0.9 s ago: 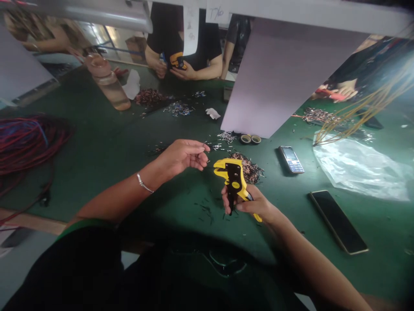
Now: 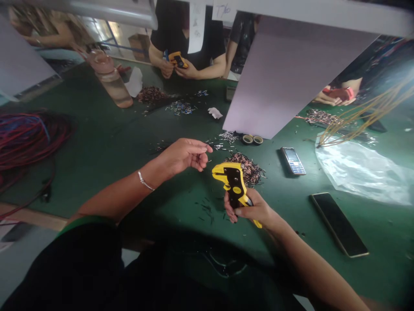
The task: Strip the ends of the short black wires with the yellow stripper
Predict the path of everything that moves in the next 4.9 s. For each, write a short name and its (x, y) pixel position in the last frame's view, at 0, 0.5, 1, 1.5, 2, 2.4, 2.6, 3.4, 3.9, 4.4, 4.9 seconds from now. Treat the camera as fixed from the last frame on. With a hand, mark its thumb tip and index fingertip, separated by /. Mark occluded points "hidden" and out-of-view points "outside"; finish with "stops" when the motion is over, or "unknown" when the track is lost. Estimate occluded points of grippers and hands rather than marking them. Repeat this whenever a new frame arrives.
yellow wire stripper: (235, 187) (225, 194) (216, 196) (213, 189) (221, 192) (227, 189) (229, 186) (229, 186) (233, 182) (234, 180) (230, 179)
short black wire: (210, 152) (208, 146) (207, 147) (208, 147) (206, 149) (204, 144) (204, 143) (203, 139) (201, 139) (204, 143) (208, 133)
left hand: (208, 152)/(212, 152) (207, 148)/(210, 149) (208, 149)/(211, 150) (210, 150)/(212, 151) (208, 155)/(208, 154) (206, 144)/(206, 147) (206, 146)/(206, 148) (204, 141)/(206, 142) (207, 143)/(207, 143) (209, 147)/(210, 144) (211, 150)/(212, 149)
right hand: (235, 215)/(228, 203) (222, 218)/(222, 210) (218, 217)/(217, 211) (216, 213)/(216, 208) (218, 214)/(219, 206) (221, 213)/(221, 204) (223, 211)/(222, 198) (226, 212)/(218, 194) (230, 209)/(222, 191) (230, 207)/(223, 189) (229, 202)/(224, 189)

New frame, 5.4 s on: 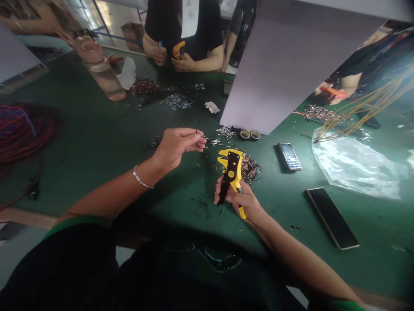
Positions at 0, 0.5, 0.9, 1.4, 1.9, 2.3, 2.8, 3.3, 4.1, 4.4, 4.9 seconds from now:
yellow wire stripper: (232, 175) (234, 173) (235, 173) (234, 177) (238, 173) (241, 170) (240, 171) (240, 172) (241, 172) (236, 173) (232, 171)
short black wire: (196, 128) (202, 136) (197, 132) (197, 134) (197, 134) (203, 141) (208, 146) (207, 148) (210, 152) (212, 155) (217, 158)
left hand: (203, 135)/(204, 135) (209, 142)/(210, 142) (203, 138)/(206, 139) (202, 137)/(204, 139) (204, 139)/(206, 140) (210, 146)/(212, 148) (215, 154)/(217, 155) (214, 153)/(216, 154) (217, 157)/(219, 159) (218, 157)/(220, 159) (220, 157)/(221, 158)
right hand: (227, 200)/(222, 182) (227, 197)/(223, 180) (230, 200)/(224, 181) (232, 207)/(222, 187) (234, 203)/(225, 183) (233, 197)/(228, 177) (230, 197)/(226, 179) (229, 197)/(227, 178) (229, 191)/(228, 177) (232, 191)/(233, 174) (233, 190)/(234, 174)

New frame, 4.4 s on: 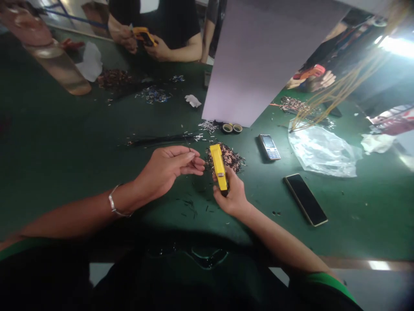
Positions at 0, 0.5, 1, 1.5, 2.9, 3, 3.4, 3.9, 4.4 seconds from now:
yellow wire stripper: (219, 169) (215, 168) (215, 169) (218, 167) (213, 178) stops
short black wire: (191, 153) (197, 156) (198, 155) (196, 154) (182, 143) stops
left hand: (197, 154)/(200, 156) (200, 155)/(202, 155) (199, 155)/(202, 155) (200, 155)/(202, 156) (185, 142)/(187, 144) stops
right hand: (216, 188)/(216, 171) (217, 187)/(217, 170) (217, 186)/(217, 172) (218, 183)/(218, 177) (213, 207)/(203, 191) (212, 206)/(204, 191) (212, 207)/(205, 193) (208, 205)/(208, 198) (209, 202)/(212, 198)

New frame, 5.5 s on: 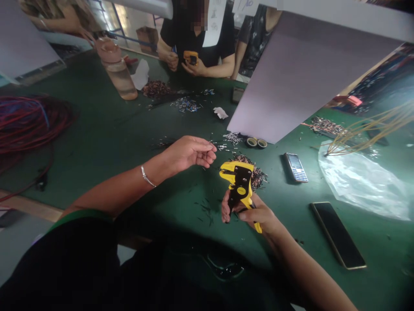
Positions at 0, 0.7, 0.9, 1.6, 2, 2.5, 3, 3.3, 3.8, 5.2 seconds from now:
yellow wire stripper: (240, 187) (239, 189) (239, 190) (226, 193) (225, 191) (228, 190) (203, 240) (231, 192) (232, 191) (237, 190)
short black wire: (212, 147) (213, 149) (213, 148) (212, 143) (211, 145) (214, 145) (210, 133) (212, 130) (209, 128) (212, 141)
left hand: (214, 149)/(216, 151) (215, 151)/(216, 153) (215, 151)/(216, 153) (214, 146)/(218, 147) (215, 145)/(219, 146) (213, 150)/(215, 150) (212, 144)/(212, 147) (211, 141)/(213, 144) (213, 140)/(216, 142) (213, 144)/(217, 146)
right hand: (241, 220)/(227, 200) (236, 218)/(228, 204) (235, 217)/(229, 205) (217, 213)/(220, 206) (218, 210)/(219, 204) (217, 209)/(220, 204) (216, 234)/(211, 227) (224, 213)/(225, 205) (225, 216)/(221, 197) (232, 220)/(222, 198)

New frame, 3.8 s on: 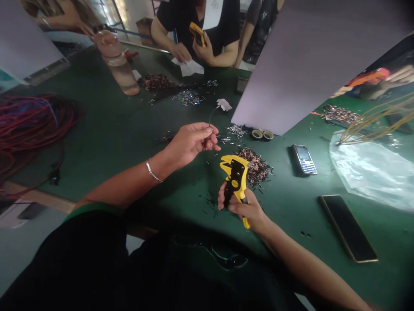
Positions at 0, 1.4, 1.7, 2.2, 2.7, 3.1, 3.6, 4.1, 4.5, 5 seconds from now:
yellow wire stripper: (236, 183) (241, 182) (241, 183) (240, 184) (233, 186) (219, 195) (221, 194) (234, 186) (225, 190) (229, 181)
short black wire: (211, 119) (214, 134) (216, 137) (217, 139) (214, 138) (220, 144) (220, 145) (218, 140) (215, 145) (213, 144)
left hand: (215, 132)/(219, 134) (216, 136)/(220, 138) (218, 139)/(221, 141) (218, 140)/(221, 143) (218, 139)/(224, 139) (222, 149)/(226, 151) (221, 151)/(223, 155) (215, 151)/(219, 147) stops
right hand: (229, 208)/(225, 190) (236, 212)/(226, 191) (234, 211)/(226, 192) (231, 209)/(229, 197) (224, 209)/(225, 200) (223, 213)/(220, 206) (222, 215)/(221, 208) (225, 211)/(225, 200) (217, 210)/(219, 203) (223, 207)/(222, 197)

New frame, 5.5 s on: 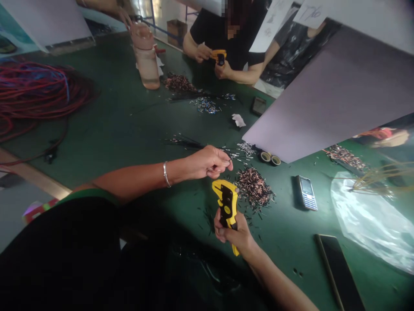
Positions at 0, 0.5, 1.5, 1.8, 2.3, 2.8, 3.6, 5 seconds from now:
yellow wire stripper: (228, 207) (237, 205) (227, 202) (226, 203) (231, 203) (228, 202) (219, 222) (240, 205)
short black wire: (223, 156) (227, 160) (227, 161) (225, 161) (225, 161) (227, 159) (234, 177) (228, 141)
left hand: (225, 171)/(230, 170) (226, 169)/(229, 167) (227, 167)/(229, 168) (228, 166)/(229, 168) (223, 169)/(228, 167) (228, 164)/(228, 166) (235, 184)/(235, 187) (227, 145)/(231, 148)
right hand: (220, 232)/(221, 223) (228, 235)/(227, 221) (217, 226)/(219, 216) (218, 226)/(220, 216) (222, 228)/(223, 217) (226, 229)/(224, 219) (229, 257)/(224, 235) (237, 242)/(225, 213)

